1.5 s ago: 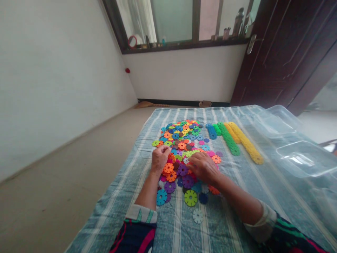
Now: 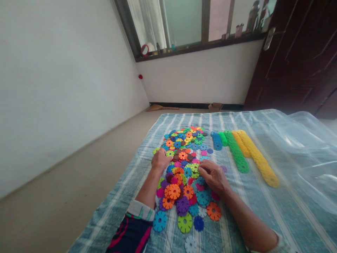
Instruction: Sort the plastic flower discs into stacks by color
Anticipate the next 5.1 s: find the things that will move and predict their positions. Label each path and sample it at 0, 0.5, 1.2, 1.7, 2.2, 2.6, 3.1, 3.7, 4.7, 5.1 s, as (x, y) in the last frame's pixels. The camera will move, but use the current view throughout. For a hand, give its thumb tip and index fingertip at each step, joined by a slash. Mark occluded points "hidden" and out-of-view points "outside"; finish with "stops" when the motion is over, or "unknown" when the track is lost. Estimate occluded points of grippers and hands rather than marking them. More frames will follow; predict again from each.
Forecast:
small blue flower disc: hidden (170, 157) (187, 151) (215, 142) (218, 144) (219, 144) (219, 147) stops
left hand: (170, 157)/(166, 156) (170, 155)/(165, 159) (184, 151)/(180, 155) (211, 145)/(211, 146) (213, 146)/(210, 143) (215, 146)/(213, 143) (207, 144)/(206, 144) (173, 149)/(179, 147) (172, 154)/(174, 154) (171, 151)/(172, 153)
right hand: (199, 168)/(197, 172) (199, 168)/(197, 174) (199, 164)/(199, 172) (207, 156)/(209, 167) (204, 157)/(205, 166) (204, 157)/(204, 167) (204, 159)/(207, 169) (203, 159)/(204, 169) stops

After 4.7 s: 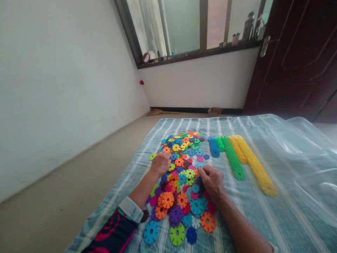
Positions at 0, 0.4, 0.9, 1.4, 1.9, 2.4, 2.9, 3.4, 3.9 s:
small green flower disc: hidden hidden (171, 159) (172, 160) (198, 166) stops
left hand: (169, 160)/(171, 160) (168, 158)/(169, 159) (170, 163)/(169, 162) (172, 161)/(170, 163) (193, 165)/(192, 168) (173, 160)/(177, 156) (168, 162)/(172, 162) (176, 158)/(177, 158) (177, 158)/(178, 159)
right hand: (198, 167)/(200, 177) (198, 167)/(200, 177) (198, 167)/(200, 177) (198, 166)/(200, 176) (199, 166)/(196, 171) stops

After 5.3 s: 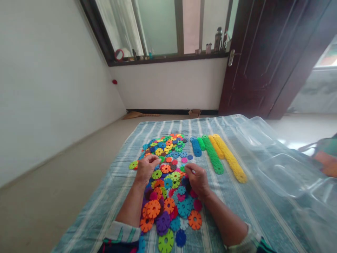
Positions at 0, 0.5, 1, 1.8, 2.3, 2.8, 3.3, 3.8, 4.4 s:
small green flower disc: (183, 169) (204, 145) (203, 147) (201, 147) hidden hidden hidden hidden hidden
small green flower disc: (162, 159) (159, 158) (161, 159) (171, 161) (202, 147) hidden hidden hidden hidden
left hand: (161, 160)/(159, 161) (159, 158)/(156, 160) (160, 160)/(158, 161) (172, 163)/(171, 164) (164, 158)/(164, 160) (150, 156)/(151, 157) (147, 157)/(148, 158) stops
right hand: (186, 167)/(184, 172) (209, 144)/(208, 150) (206, 145)/(206, 150) (173, 163)/(172, 167) (204, 145)/(202, 148) unknown

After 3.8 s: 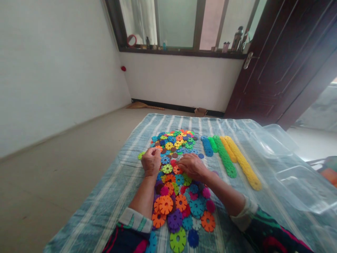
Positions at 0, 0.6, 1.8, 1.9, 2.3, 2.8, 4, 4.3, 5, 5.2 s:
small green flower disc: hidden (181, 148) (218, 147) (217, 148) (216, 150) hidden hidden hidden hidden hidden
right hand: (179, 164)/(181, 169) (181, 154)/(182, 157) (221, 145)/(221, 151) (220, 146)/(221, 152) (218, 146)/(219, 153) (198, 152)/(196, 153) (172, 156)/(173, 153) (174, 157)/(177, 157) (168, 162)/(169, 157) (171, 170)/(171, 168)

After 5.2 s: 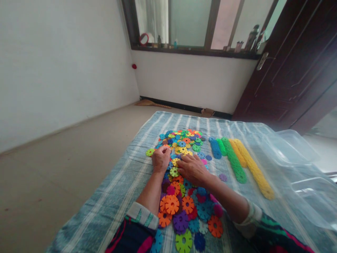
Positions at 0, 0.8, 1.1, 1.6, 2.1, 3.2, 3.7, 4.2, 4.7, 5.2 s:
small green flower disc: hidden hidden hidden (180, 144) (191, 142) (225, 146) hidden hidden hidden hidden
left hand: (169, 149)/(170, 152) (170, 149)/(171, 152) (170, 149)/(171, 152) (170, 149)/(171, 152) (173, 151)/(174, 145) (174, 153)/(176, 149) (174, 152)/(177, 152) stops
right hand: (177, 168)/(178, 166) (182, 153)/(182, 155) (182, 151)/(181, 152) (181, 152)/(178, 150) (192, 146)/(191, 151) (227, 146)/(227, 151) (184, 149)/(184, 147) (187, 151)/(190, 154) (187, 149)/(186, 149) (192, 148)/(190, 150)

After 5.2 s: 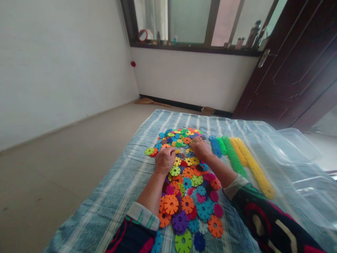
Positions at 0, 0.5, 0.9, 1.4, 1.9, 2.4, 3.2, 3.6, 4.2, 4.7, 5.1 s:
small green flower disc: (192, 141) (223, 143) (229, 148) (228, 146) (227, 149) (225, 152) hidden hidden hidden hidden hidden
small green flower disc: hidden hidden hidden hidden hidden hidden (179, 144) (208, 139) (231, 149) (228, 149) (226, 150)
left hand: (173, 151)/(176, 151) (172, 151)/(175, 151) (173, 150)/(175, 152) (173, 151)/(175, 152) (173, 151)/(175, 151) (172, 151)/(175, 151) (173, 151)/(176, 151) (168, 148)/(170, 147) (168, 150)/(169, 149) stops
right hand: (192, 147)/(190, 149) (217, 144)/(216, 145) (225, 149)/(224, 150) (227, 146)/(223, 144) (226, 155)/(225, 149) (223, 149)/(223, 144) (178, 146)/(178, 146) (205, 141)/(204, 142) (227, 150)/(226, 151) (227, 150)/(225, 148) (223, 148)/(221, 150)

